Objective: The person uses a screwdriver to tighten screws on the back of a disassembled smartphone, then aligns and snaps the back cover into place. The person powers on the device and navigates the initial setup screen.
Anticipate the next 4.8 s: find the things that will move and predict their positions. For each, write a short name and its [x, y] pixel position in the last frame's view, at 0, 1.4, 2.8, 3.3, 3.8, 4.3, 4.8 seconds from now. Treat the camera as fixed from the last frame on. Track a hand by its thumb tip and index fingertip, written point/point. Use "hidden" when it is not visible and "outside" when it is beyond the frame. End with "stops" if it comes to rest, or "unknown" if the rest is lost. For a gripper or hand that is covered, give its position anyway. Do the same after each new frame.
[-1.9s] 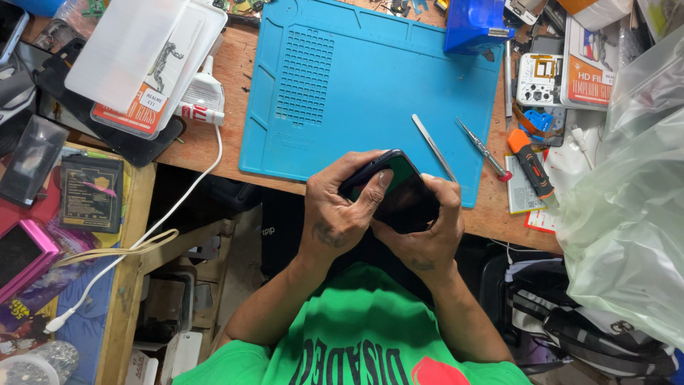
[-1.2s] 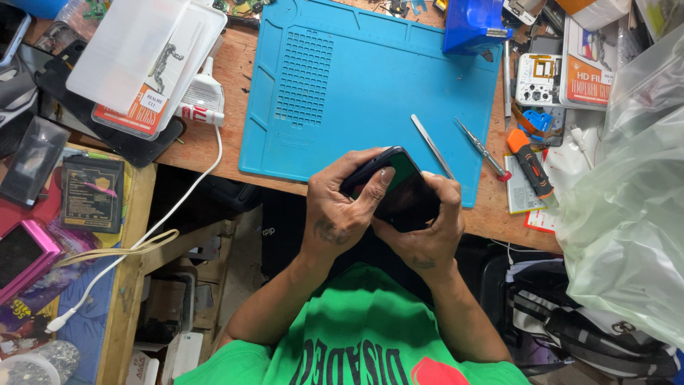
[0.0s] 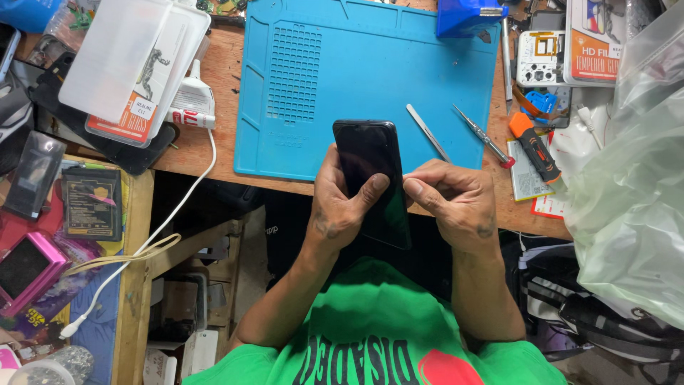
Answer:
right hand: [413, 184]/[408, 182] [413, 185]/[410, 183] [416, 177]/[410, 178] [416, 175]/[410, 178] [415, 176]/[409, 177] [415, 177]/[409, 176] [421, 172]/[409, 173]

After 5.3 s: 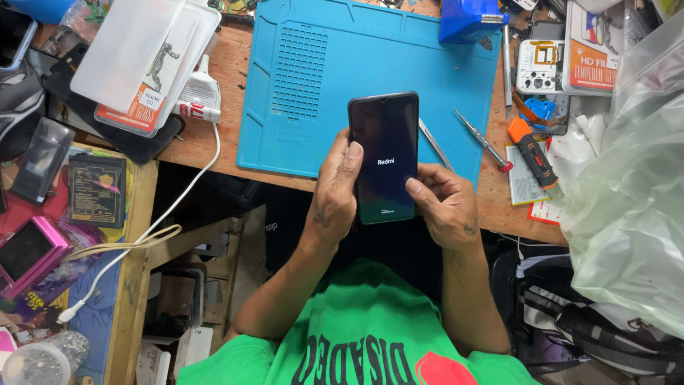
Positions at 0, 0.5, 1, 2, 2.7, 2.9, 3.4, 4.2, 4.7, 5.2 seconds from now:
black Redmi smartphone: [385, 158] [396, 145] [392, 148] [339, 154] [356, 156] [356, 158] [353, 161] [354, 160] [356, 158] [361, 161]
left hand: [353, 144]/[378, 126] [388, 180]/[392, 169] [386, 177]/[391, 172] [378, 176]/[369, 142] [398, 171]/[384, 137] [396, 172]/[384, 140] [389, 173]/[371, 141] [393, 173]/[375, 139] [397, 177]/[382, 143] [402, 180]/[386, 144]
right hand: [411, 180]/[402, 165] [422, 162]/[414, 142] [413, 187]/[410, 152] [443, 178]/[419, 166] [433, 159]/[429, 159] [427, 175]/[426, 159] [404, 219]/[436, 149] [435, 222]/[418, 222] [412, 212]/[407, 205] [424, 199]/[418, 212]

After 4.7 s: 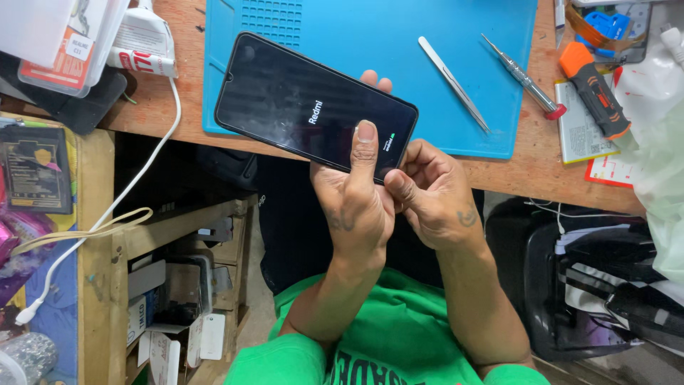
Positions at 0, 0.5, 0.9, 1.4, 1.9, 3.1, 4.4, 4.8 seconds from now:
black Redmi smartphone: [316, 109] [324, 113] [327, 116] [328, 119] [330, 121] [330, 125] [337, 132] [331, 135]
left hand: [364, 128]/[347, 86] [371, 131]/[354, 87] [368, 132]/[357, 90] [369, 135]/[358, 94] [373, 139]/[359, 97] [370, 145]/[358, 102] [383, 156]/[366, 110] [377, 155]/[363, 113]
right hand: [397, 176]/[395, 169] [414, 160]/[410, 176] [418, 159]/[402, 177] [399, 187]/[401, 185] [417, 160]/[400, 183] [387, 210]/[397, 193] [413, 170]/[426, 134] [417, 167]/[424, 140]

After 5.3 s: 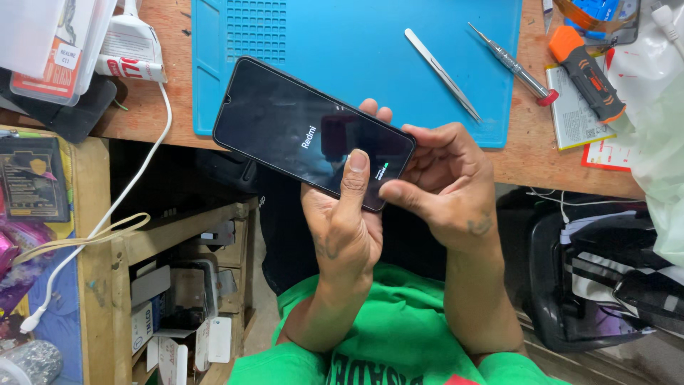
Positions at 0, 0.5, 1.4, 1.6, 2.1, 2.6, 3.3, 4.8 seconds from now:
right hand: [388, 186]/[408, 135] [385, 191]/[408, 141] [428, 133]/[410, 141] [450, 117]/[426, 135] [425, 148]/[425, 147] [423, 147]/[424, 150] [417, 146]/[418, 146] [389, 187]/[405, 137]

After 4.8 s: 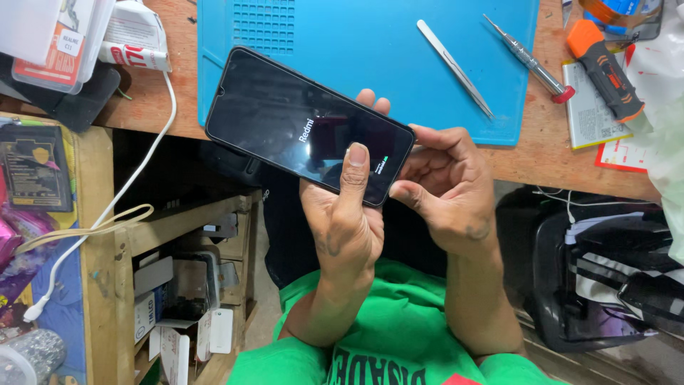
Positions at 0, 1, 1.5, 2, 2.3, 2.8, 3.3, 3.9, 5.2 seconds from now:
black Redmi smartphone: [310, 126] [313, 124] [311, 124] [316, 120] [321, 110] [336, 114] [334, 119] [336, 120] [415, 168]
left hand: [358, 147]/[339, 100] [369, 154]/[353, 103] [365, 159]/[359, 108] [365, 152]/[361, 104] [370, 153]/[370, 102] [388, 169]/[398, 130] [392, 173]/[399, 137] [379, 178]/[387, 124] [424, 197]/[453, 151]
right hand: [396, 184]/[414, 133] outside unknown

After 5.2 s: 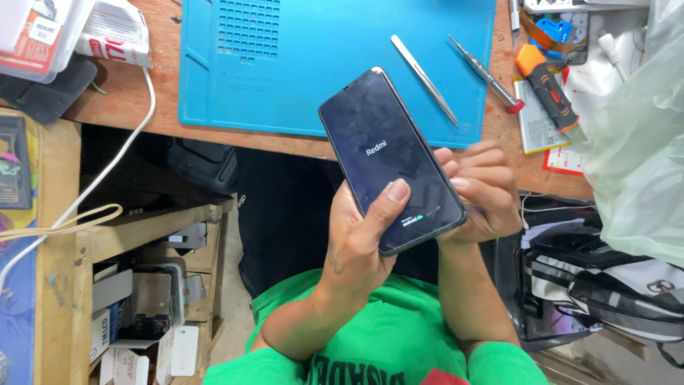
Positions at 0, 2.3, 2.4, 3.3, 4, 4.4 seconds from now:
black Redmi smartphone: [390, 160] [322, 129] [318, 129] [325, 111] [329, 118] [327, 118]
left hand: [402, 182]/[424, 145] [356, 178]/[360, 135] [353, 176]/[357, 126] [365, 166]/[367, 135] [363, 171]/[368, 126] [352, 167]/[358, 118]

